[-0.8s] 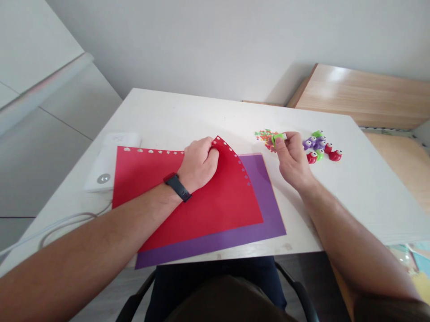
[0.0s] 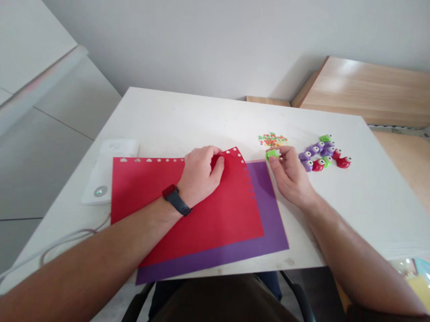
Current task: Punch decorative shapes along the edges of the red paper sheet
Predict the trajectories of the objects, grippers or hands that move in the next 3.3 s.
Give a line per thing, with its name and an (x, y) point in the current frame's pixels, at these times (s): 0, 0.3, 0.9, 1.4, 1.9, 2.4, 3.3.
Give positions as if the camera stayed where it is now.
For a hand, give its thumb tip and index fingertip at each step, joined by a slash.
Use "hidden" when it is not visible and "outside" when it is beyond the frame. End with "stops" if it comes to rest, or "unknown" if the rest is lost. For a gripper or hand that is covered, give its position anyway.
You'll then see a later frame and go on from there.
green frog-shaped paper punch: (273, 155) (267, 159) (264, 165) (261, 167) (262, 173) (261, 191) (262, 198)
right hand: (271, 159)/(271, 153) (265, 165)/(264, 154) (263, 170)/(262, 164) (260, 172)/(260, 166) (261, 178)/(260, 172) (263, 197)/(260, 191) (263, 204)/(260, 198)

